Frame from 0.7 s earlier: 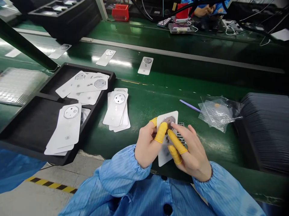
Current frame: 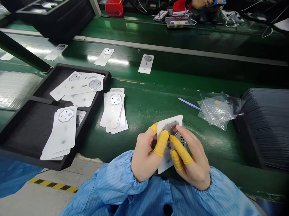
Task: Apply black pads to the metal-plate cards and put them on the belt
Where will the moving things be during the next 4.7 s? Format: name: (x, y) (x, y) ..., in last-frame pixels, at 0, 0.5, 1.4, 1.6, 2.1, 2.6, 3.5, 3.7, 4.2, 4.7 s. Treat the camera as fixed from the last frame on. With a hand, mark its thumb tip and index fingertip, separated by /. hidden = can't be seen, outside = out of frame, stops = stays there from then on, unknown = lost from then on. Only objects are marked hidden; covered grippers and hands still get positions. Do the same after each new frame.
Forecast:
clear sheet of black pads: (182, 139) (182, 139) (182, 139) (182, 139) (182, 139) (172, 131) (167, 129) (171, 123) stops
white card with metal plate: (169, 143) (166, 144) (162, 141) (161, 141) (157, 134) (160, 158) (146, 142) (141, 136) (167, 146) (171, 150)
left hand: (170, 134)/(173, 123) (167, 130)/(166, 121) (166, 133)/(164, 127) (166, 134)/(165, 130) (155, 125)/(151, 116) (173, 145)/(171, 142) (149, 136)/(142, 118) (140, 133)/(128, 114) (166, 150)/(170, 144) (173, 149)/(174, 138)
right hand: (173, 152)/(171, 138) (177, 149)/(175, 134) (172, 143)/(178, 133) (172, 145)/(180, 133) (172, 146)/(178, 133) (176, 148)/(175, 141) (176, 140)/(172, 136) (181, 140)/(179, 135) (174, 147)/(170, 135) (172, 154)/(170, 135)

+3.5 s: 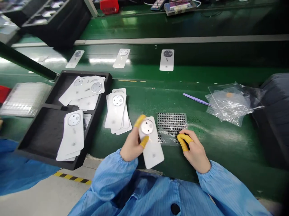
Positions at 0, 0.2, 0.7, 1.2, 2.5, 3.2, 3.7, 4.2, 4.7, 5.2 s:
clear sheet of black pads: (172, 128) (176, 123) (176, 123) (176, 123) (176, 123) (176, 123) (176, 123) (178, 126) (174, 131) (174, 131)
white card with metal plate: (151, 142) (145, 137) (173, 148) (177, 152) (174, 153) (119, 110) stops
white card with metal plate: (167, 60) (167, 60) (167, 60) (167, 60) (167, 60) (189, 58) (188, 53) (142, 132) (166, 142) (166, 141)
left hand: (153, 137)/(145, 119) (143, 135)/(130, 116) (171, 153)/(175, 146) (178, 151)/(179, 139) (175, 142)/(176, 141) (114, 99)/(106, 94) (136, 113)/(126, 101) (148, 130)/(148, 124) (173, 136)/(173, 138) (172, 136)/(172, 137)
right hand: (183, 139)/(179, 136) (188, 140)/(186, 135) (179, 149)/(174, 138) (178, 156)/(174, 138) (183, 148)/(200, 126) (184, 64)/(194, 58) (184, 62)/(184, 59) (176, 141)/(172, 133) (178, 143)/(175, 136) (173, 140)/(169, 132)

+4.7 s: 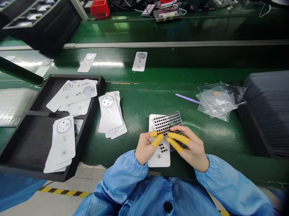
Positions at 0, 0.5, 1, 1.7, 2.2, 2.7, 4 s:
clear sheet of black pads: (168, 130) (168, 130) (171, 125) (171, 125) (169, 130) (164, 130) (162, 125)
white card with metal plate: (159, 141) (160, 140) (150, 139) (156, 140) (139, 134) (159, 156) (162, 140)
left hand: (166, 135)/(167, 137) (166, 136)/(167, 136) (156, 145)/(143, 122) (164, 149)/(154, 124) (143, 136)/(127, 116) (169, 143)/(170, 142) (164, 151)/(163, 149)
right hand: (173, 141)/(169, 134) (168, 139)/(163, 131) (168, 136)/(164, 132) (167, 151)/(159, 135) (173, 144)/(170, 135) (174, 149)/(169, 142) (170, 141)/(166, 131)

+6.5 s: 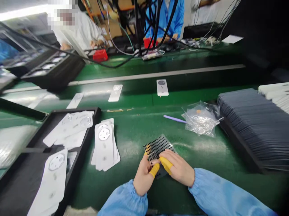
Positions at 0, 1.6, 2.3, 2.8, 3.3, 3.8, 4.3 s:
white card with metal plate: (162, 88) (174, 139) (165, 157) (165, 167) (160, 168) (138, 170) (161, 181)
left hand: (161, 163)/(158, 152) (184, 153)/(174, 135) unknown
right hand: (166, 163)/(160, 160) (189, 140)/(189, 133) (169, 174)/(168, 150) (175, 155)/(178, 136) (168, 162)/(173, 144) (172, 161)/(167, 155) (169, 164)/(164, 160)

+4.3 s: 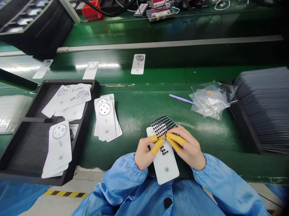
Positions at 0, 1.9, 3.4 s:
clear sheet of black pads: (163, 132) (171, 132) (171, 132)
white card with metal plate: (163, 155) (161, 144) (147, 142)
left hand: (164, 141)/(167, 138) (163, 146)/(165, 137) (142, 124)/(147, 124)

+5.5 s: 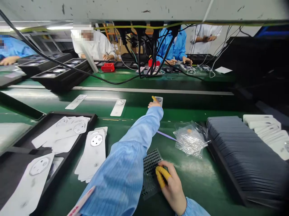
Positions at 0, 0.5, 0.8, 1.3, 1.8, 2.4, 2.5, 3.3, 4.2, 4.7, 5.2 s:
clear sheet of black pads: (151, 173) (151, 173) (151, 173) (151, 173) (151, 173) (151, 173) (151, 173) (150, 169) (146, 169) (149, 173) (141, 169)
white card with metal plate: hidden hidden hidden (152, 174) (148, 190) (142, 184) (141, 186) (112, 176) (131, 197) (112, 175) (122, 179)
right hand: (160, 174)/(156, 169) (162, 172)/(158, 167) (167, 170)/(162, 166) (164, 170)/(163, 167) (159, 190)/(155, 179) (151, 191)/(154, 170) (154, 187)/(163, 166) (151, 184)/(147, 175) (146, 183)/(140, 179) (151, 171)/(148, 169) (145, 186)/(135, 178)

